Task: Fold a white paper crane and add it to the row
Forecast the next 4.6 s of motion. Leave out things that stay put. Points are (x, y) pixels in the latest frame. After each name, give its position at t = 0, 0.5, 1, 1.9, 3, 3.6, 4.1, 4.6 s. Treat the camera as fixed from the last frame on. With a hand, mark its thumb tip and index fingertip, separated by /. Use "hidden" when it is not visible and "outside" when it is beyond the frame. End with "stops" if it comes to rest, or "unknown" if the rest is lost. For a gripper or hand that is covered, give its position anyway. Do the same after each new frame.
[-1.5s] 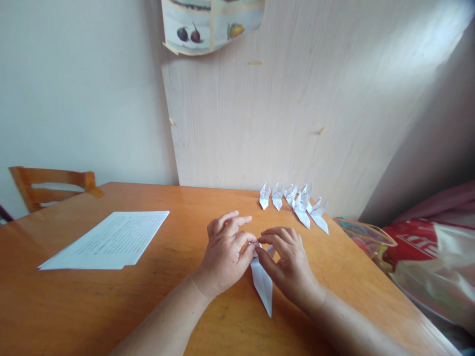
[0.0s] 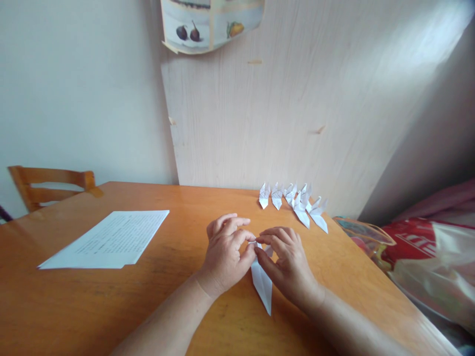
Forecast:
left hand: (250, 242)/(254, 243) (251, 241)/(254, 244) (250, 242)/(253, 244) (248, 241)/(253, 242) (238, 255)/(245, 251) (249, 267)/(250, 262) (253, 263)/(249, 265) (252, 262)/(250, 262)
right hand: (259, 249)/(256, 244) (259, 249)/(256, 243) (259, 249)/(256, 243) (260, 249)/(256, 241) (289, 241)/(289, 246) (286, 244)/(286, 249) (285, 245)/(285, 250) (273, 256)/(273, 256)

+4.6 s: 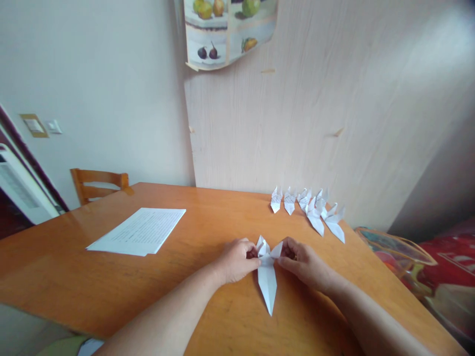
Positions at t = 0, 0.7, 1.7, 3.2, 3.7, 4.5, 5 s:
left hand: (259, 263)/(257, 263) (260, 263)/(260, 254) (263, 260)/(260, 260) (258, 257)/(259, 259) (259, 257)/(256, 260) (259, 258)/(255, 261) (258, 252)/(253, 259)
right hand: (280, 260)/(281, 260) (273, 259)/(274, 261) (273, 260)/(274, 261) (273, 260)/(275, 264) (273, 260)/(274, 264) (270, 257)/(275, 268) (273, 256)/(281, 271)

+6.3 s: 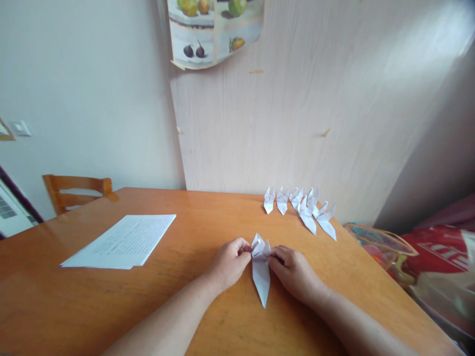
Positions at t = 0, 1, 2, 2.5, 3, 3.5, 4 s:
left hand: (249, 255)/(252, 255) (251, 261)/(253, 263) (249, 247)/(261, 241) (250, 247)/(256, 246) (248, 249)/(252, 248) (251, 248)/(258, 240) (256, 248)/(259, 249)

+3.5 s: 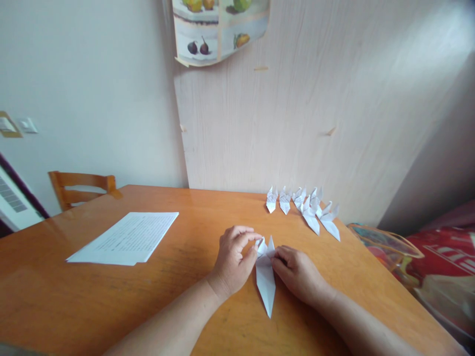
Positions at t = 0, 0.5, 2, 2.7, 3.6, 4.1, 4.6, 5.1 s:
left hand: (254, 246)/(262, 239) (259, 247)/(262, 248) (259, 250)/(263, 246) (264, 251)/(265, 255) (258, 242)/(258, 249) (258, 246)/(259, 251) (253, 245)/(254, 247) (255, 252)/(256, 246)
right hand: (274, 260)/(279, 269) (273, 260)/(278, 270) (271, 265)/(275, 274) (270, 265)/(269, 272) (271, 264)/(275, 273) (271, 264)/(276, 273) (271, 265)/(276, 274) (274, 260)/(278, 268)

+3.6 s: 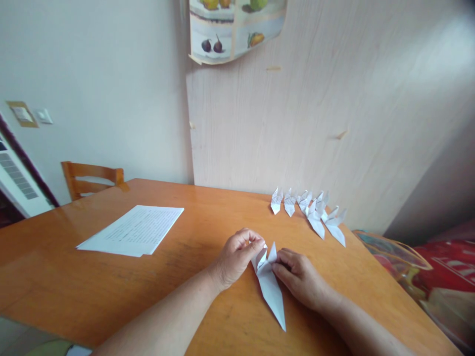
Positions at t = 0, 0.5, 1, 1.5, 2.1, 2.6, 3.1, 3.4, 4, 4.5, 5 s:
white paper crane: (267, 275) (268, 275) (267, 275) (270, 269) (276, 264) stops
left hand: (264, 242)/(263, 249) (264, 246)/(264, 251) (258, 244)/(259, 246) (259, 252)/(260, 245) (256, 262)/(262, 252) (264, 261)/(262, 254) (266, 257)/(262, 254) (264, 258)/(262, 254) (259, 250)/(256, 249) (259, 250)/(256, 250) (264, 254)/(262, 252)
right hand: (275, 265)/(278, 274) (274, 265)/(279, 275) (275, 266)/(280, 276) (278, 261)/(282, 270) (291, 247)/(288, 253) (346, 224)/(344, 229) (325, 230)/(327, 235) (295, 253)/(294, 254) (288, 258)/(286, 253) (293, 260)/(291, 255) (293, 259)/(292, 256)

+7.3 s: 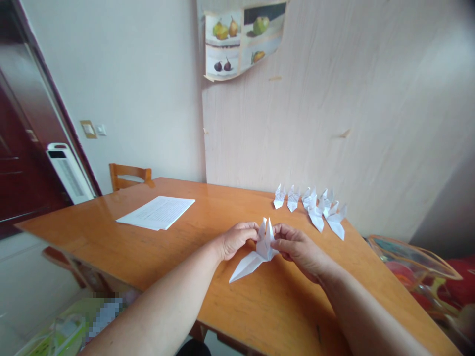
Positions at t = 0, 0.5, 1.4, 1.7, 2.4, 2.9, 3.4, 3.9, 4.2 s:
white paper crane: (263, 250) (262, 252) (260, 251) (260, 249) (259, 244) (258, 240) (261, 243) stops
left hand: (259, 240)/(262, 240) (261, 239)/(264, 241) (261, 241)/(262, 239) (262, 239)/(262, 236) (261, 234)/(260, 231) (261, 231)/(259, 228) (262, 233)/(261, 230) stops
right hand: (272, 244)/(269, 239) (269, 243)/(269, 238) (266, 246)/(269, 245) (268, 241)/(271, 243) (271, 237)/(267, 238) (275, 235)/(269, 229) (280, 229)/(280, 231) (273, 235)/(276, 239) (275, 234)/(275, 238)

